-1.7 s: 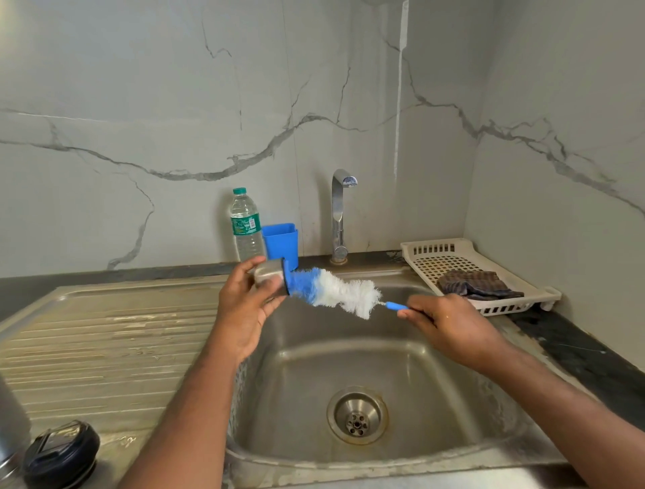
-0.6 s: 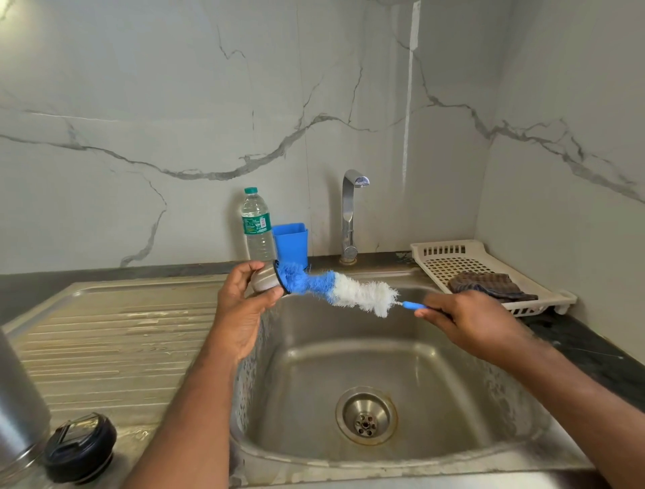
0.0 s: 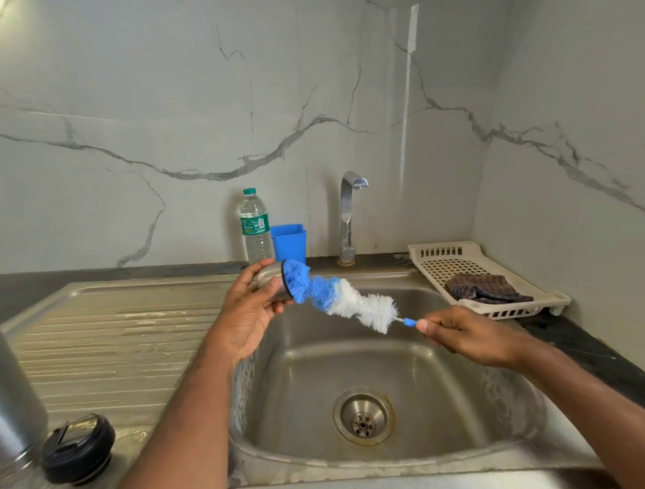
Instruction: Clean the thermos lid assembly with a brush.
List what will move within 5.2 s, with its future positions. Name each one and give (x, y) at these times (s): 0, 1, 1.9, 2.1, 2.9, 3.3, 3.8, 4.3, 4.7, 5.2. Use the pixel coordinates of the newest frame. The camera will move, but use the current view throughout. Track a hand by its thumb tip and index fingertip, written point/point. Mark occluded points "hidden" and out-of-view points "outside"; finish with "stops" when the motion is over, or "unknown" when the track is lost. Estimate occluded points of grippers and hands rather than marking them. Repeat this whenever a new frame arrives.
steel thermos cup lid: (271, 280) (274, 290) (274, 280) (278, 275) (299, 280) (285, 276) (292, 273) (295, 280) (291, 275) (298, 278)
blue and white bottle brush: (358, 305) (347, 282) (345, 284) (346, 282) (353, 277) (354, 283) (357, 284) (359, 282) stops
left hand: (281, 284)/(277, 264) (272, 279)/(275, 279) (275, 281)/(272, 272) (279, 279)/(278, 270) (295, 284)/(295, 275) (282, 280)/(284, 272) (286, 280)/(288, 270) (291, 283)/(293, 275) (286, 279)/(290, 271) (292, 280)/(293, 269)
right hand: (418, 323)/(439, 346) (399, 313)/(399, 323) (395, 309)/(408, 338) (393, 311)/(415, 336) (398, 306)/(422, 334) (403, 310)/(428, 338) (406, 310)/(430, 335) (408, 307)/(430, 333) (410, 309)/(435, 336) (404, 306)/(429, 335)

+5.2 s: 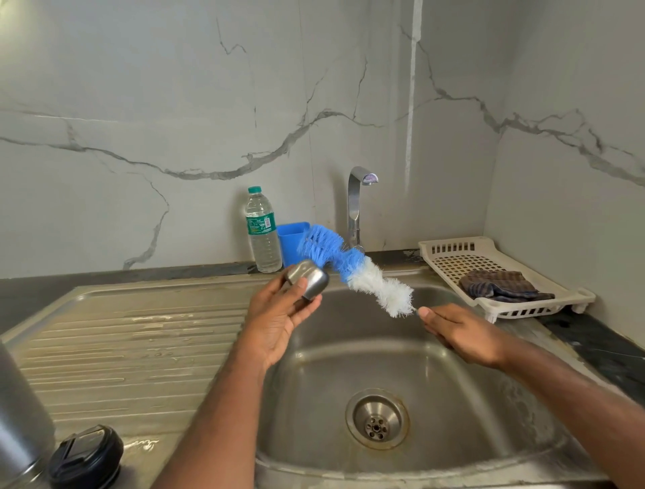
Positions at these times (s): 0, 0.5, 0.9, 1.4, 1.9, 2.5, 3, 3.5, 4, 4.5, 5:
steel thermos cup lid: (307, 278) (282, 268) (283, 273) (301, 292) (282, 285) (284, 284) (302, 280) (290, 263) (299, 281) (301, 288) (296, 288)
blue and white bottle brush: (369, 278) (372, 288) (367, 284) (362, 286) (365, 291) (363, 291) (362, 278) (358, 275) (363, 279) (359, 277) (362, 287)
left hand: (301, 282)/(302, 270) (277, 269)/(281, 264) (286, 273)/(279, 267) (310, 300)/(290, 277) (303, 299)/(280, 265) (305, 295)/(280, 270) (291, 274)/(300, 282) (282, 263)/(293, 269) (306, 306)/(288, 264) (308, 313)/(289, 267) (300, 313)/(288, 264)
right hand: (419, 307)/(446, 336) (423, 311)/(438, 339) (421, 310)/(431, 340) (420, 308)/(438, 333) (424, 310)/(445, 333) (421, 311)/(443, 332) (417, 307)/(441, 330) (409, 309)/(428, 336) (416, 307)/(441, 336) (411, 305)/(439, 330) (422, 309)/(449, 331)

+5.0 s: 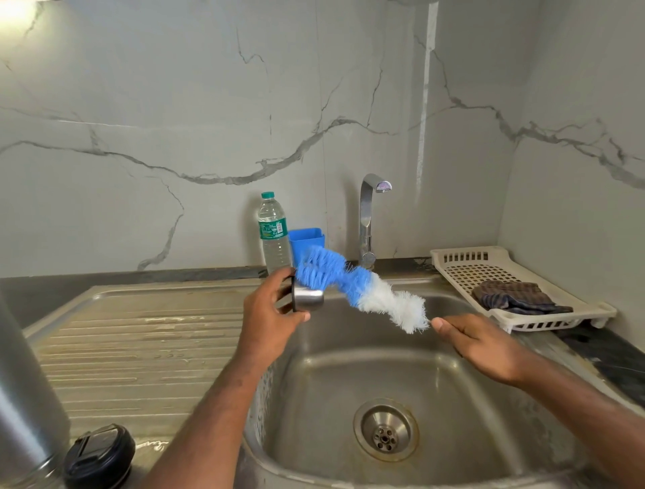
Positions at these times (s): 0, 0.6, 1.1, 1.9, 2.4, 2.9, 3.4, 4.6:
steel thermos cup lid: (307, 293) (300, 283) (301, 285) (293, 291) (301, 287) (308, 288) (291, 282) (294, 270)
blue and white bottle brush: (374, 294) (365, 283) (370, 285) (372, 291) (371, 288) (372, 285) (376, 292) (368, 283)
left hand: (311, 319)/(300, 270) (290, 271)/(301, 284) (316, 295)/(295, 292) (309, 312)/(280, 286) (315, 313)/(287, 284) (319, 314)/(294, 286) (306, 304)/(284, 279) (294, 275)/(302, 274)
right hand: (434, 319)/(462, 342) (419, 317)/(446, 340) (428, 312)/(447, 335) (429, 314)/(450, 338) (424, 322)/(449, 344) (424, 317)/(449, 342) (431, 316)/(451, 343) (417, 321)/(444, 345)

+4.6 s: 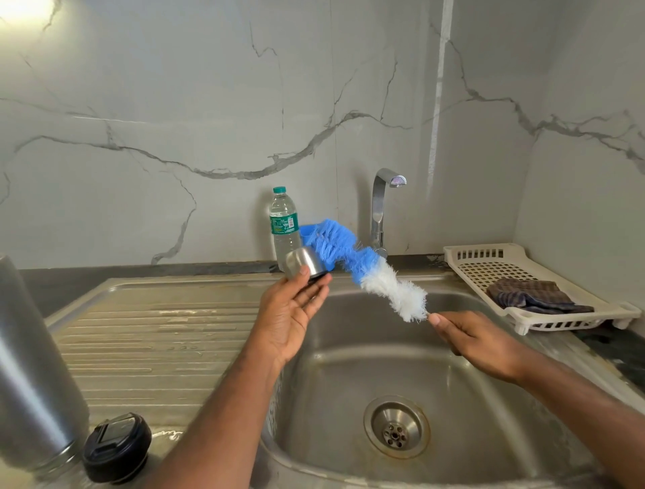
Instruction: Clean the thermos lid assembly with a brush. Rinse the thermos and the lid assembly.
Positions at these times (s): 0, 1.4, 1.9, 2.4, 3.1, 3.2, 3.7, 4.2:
steel thermos cup lid: (306, 265) (265, 339) (223, 412) (218, 433) (216, 446) (216, 446) hidden hidden
blue and white bottle brush: (381, 279) (361, 323) (344, 344) (335, 351) (375, 203) (365, 169) (344, 178) (336, 203)
left hand: (306, 270)/(314, 269) (290, 372)/(261, 337) (226, 456)/(222, 401) (228, 466)/(214, 380) (295, 297)/(285, 287) (298, 282)/(289, 272) (286, 267)/(276, 259) (293, 263)/(286, 253)
right hand: (431, 318)/(458, 343) (421, 351)/(441, 361) (405, 372)/(422, 383) (412, 388)/(408, 384) (460, 170)/(431, 167) (443, 126)/(418, 130) (374, 124)/(363, 134) (366, 155)/(355, 162)

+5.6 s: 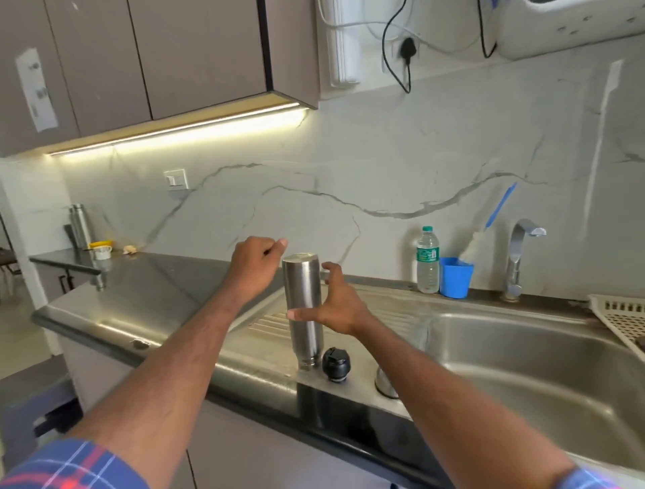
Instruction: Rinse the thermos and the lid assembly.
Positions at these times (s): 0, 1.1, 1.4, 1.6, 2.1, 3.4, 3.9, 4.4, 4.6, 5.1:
steel thermos bottle: (304, 308) (528, 318) (535, 339) (540, 353) (528, 355) (515, 352) (513, 344) (513, 347) (512, 347) (538, 328)
left hand: (281, 239)/(266, 268) (495, 280)/(505, 316) (512, 306)/(515, 319) (505, 290)/(501, 295) (524, 271)/(521, 273) (513, 291)/(515, 305) (543, 344)/(515, 323) (527, 330)/(529, 339) (518, 320)/(530, 339) (522, 322)/(519, 330)
right hand: (286, 315)/(321, 265) (552, 329)/(540, 293) (530, 320)/(556, 304) (525, 330)/(548, 319) (515, 325)/(533, 320) (511, 324)/(513, 324) (525, 308)/(518, 317) (536, 295)/(523, 308) (526, 300)/(527, 311) (538, 302)/(554, 303)

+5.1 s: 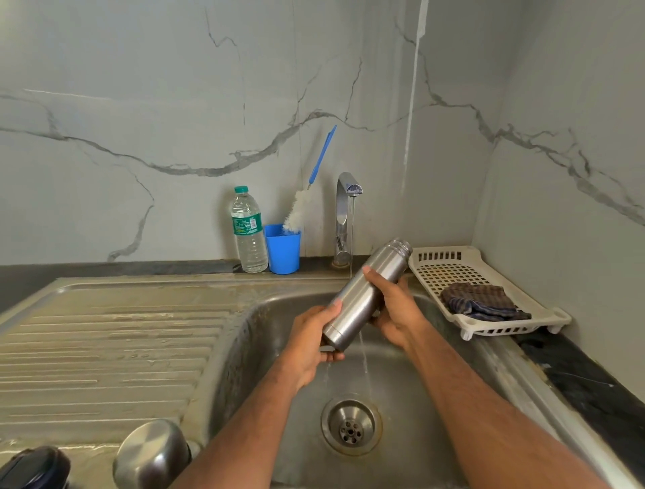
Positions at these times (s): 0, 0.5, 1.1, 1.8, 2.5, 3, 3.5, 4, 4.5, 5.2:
steel thermos bottle: (366, 294) (363, 292) (344, 327) (343, 325) (368, 290) (365, 288) (356, 292) (336, 316) (346, 302) (336, 314)
left hand: (344, 304)/(344, 310) (342, 306)/(345, 309) (357, 327)/(349, 315) (346, 321)/(354, 323) (338, 328)/(333, 317) (328, 318)/(315, 298) (349, 339)/(320, 301) (344, 316)/(348, 329) (360, 326)/(336, 314) (336, 352)/(322, 310)
right hand: (360, 275)/(377, 268) (345, 286)/(366, 280) (364, 276)/(345, 291) (346, 273)/(339, 285) (377, 264)/(401, 264) (376, 265)/(398, 266) (361, 269)/(385, 269) (347, 272)/(340, 280) (339, 276)/(361, 262) (345, 277)/(360, 268)

